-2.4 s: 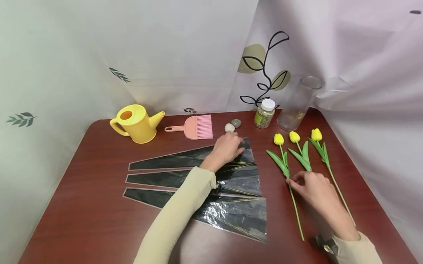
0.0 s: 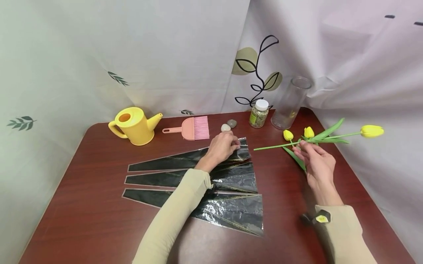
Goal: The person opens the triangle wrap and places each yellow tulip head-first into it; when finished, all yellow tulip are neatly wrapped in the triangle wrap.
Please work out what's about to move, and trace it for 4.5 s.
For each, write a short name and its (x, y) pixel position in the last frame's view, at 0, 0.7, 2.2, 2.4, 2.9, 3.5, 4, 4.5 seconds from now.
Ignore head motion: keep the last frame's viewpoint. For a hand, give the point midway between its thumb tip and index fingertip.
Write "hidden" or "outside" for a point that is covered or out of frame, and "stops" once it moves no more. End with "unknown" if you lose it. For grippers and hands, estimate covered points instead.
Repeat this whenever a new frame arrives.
yellow tulip: (309, 142) (255, 145) (246, 151) (245, 150) (237, 151) stops
right hand: (300, 142) (253, 145) (274, 147) (271, 147) (252, 150) (249, 150) (248, 150) (263, 146)

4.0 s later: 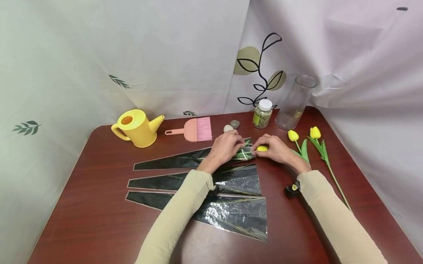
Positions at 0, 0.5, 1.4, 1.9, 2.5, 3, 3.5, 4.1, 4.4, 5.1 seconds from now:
yellow tulip: (238, 153) (239, 154) (239, 154) (209, 157) (204, 156) stops
yellow tulip: (307, 161) (307, 161) (307, 161) (307, 161) (307, 161) (307, 161) (307, 173) (305, 172) (305, 172) (307, 164)
black triangular plastic wrap: (216, 180) (216, 180) (216, 180) (216, 180) (216, 180) (198, 180) stops
left hand: (242, 145) (242, 146) (243, 146) (244, 146) (242, 145) (243, 170) (240, 182) (240, 179) stops
right hand: (251, 152) (266, 147) (265, 152) (252, 153) (256, 149) (310, 162) (314, 182) (312, 178) (312, 179) (308, 169)

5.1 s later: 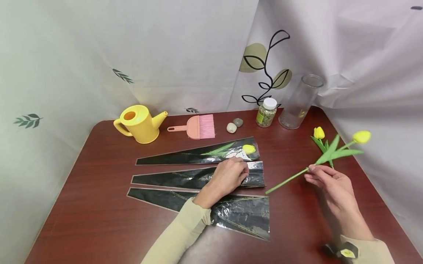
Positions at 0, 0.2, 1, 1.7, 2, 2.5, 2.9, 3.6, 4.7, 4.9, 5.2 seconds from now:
yellow tulip: (316, 164) (321, 165) (283, 171) (263, 173) (263, 173) (263, 173) (264, 174) (249, 175) stops
right hand: (313, 169) (316, 168) (278, 171) (277, 173) (300, 162) (296, 171) (296, 174) (272, 176) (264, 175) (269, 174) (281, 171)

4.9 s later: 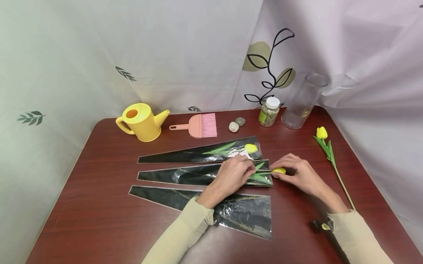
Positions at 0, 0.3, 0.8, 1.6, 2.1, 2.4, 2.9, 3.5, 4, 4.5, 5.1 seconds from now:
yellow tulip: (250, 176) (251, 176) (251, 176) (250, 177) (248, 179) (217, 174) stops
black triangular plastic wrap: (216, 208) (216, 208) (216, 208) (216, 208) (216, 208) (216, 208) (216, 208) (216, 208) (208, 204) (207, 204) (205, 206)
left hand: (253, 173) (253, 174) (252, 173) (253, 173) (253, 173) (253, 173) (255, 174) (256, 180) (262, 214) (261, 222) (263, 215)
right hand: (272, 173) (284, 171) (287, 175) (283, 174) (268, 175) (277, 176) (303, 173) (330, 165) (340, 170) (339, 173) (337, 173)

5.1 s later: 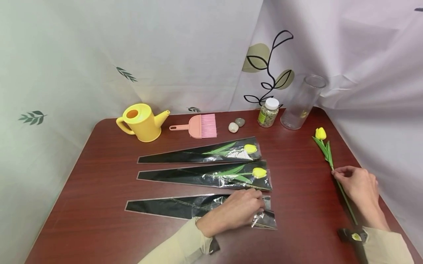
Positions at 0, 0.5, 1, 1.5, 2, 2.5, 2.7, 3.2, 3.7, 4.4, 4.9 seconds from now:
yellow tulip: (332, 168) (332, 168) (335, 166) (334, 170) (342, 191) (333, 194) (310, 196) (274, 200) stops
left hand: (262, 214) (263, 212) (264, 212) (263, 210) (265, 207) stops
right hand: (336, 174) (336, 175) (340, 171) (333, 177) (331, 194) (321, 198) (300, 200) (279, 207) (314, 197) (309, 204) (309, 202)

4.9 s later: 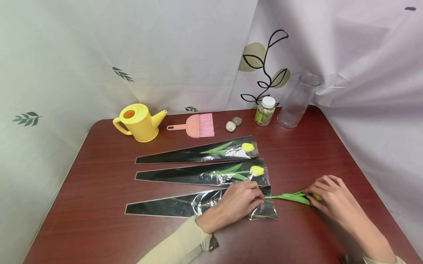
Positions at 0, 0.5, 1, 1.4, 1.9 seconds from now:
yellow tulip: (272, 197) (265, 202) stops
right hand: (306, 198) (283, 205) (274, 206) (280, 206) (295, 206)

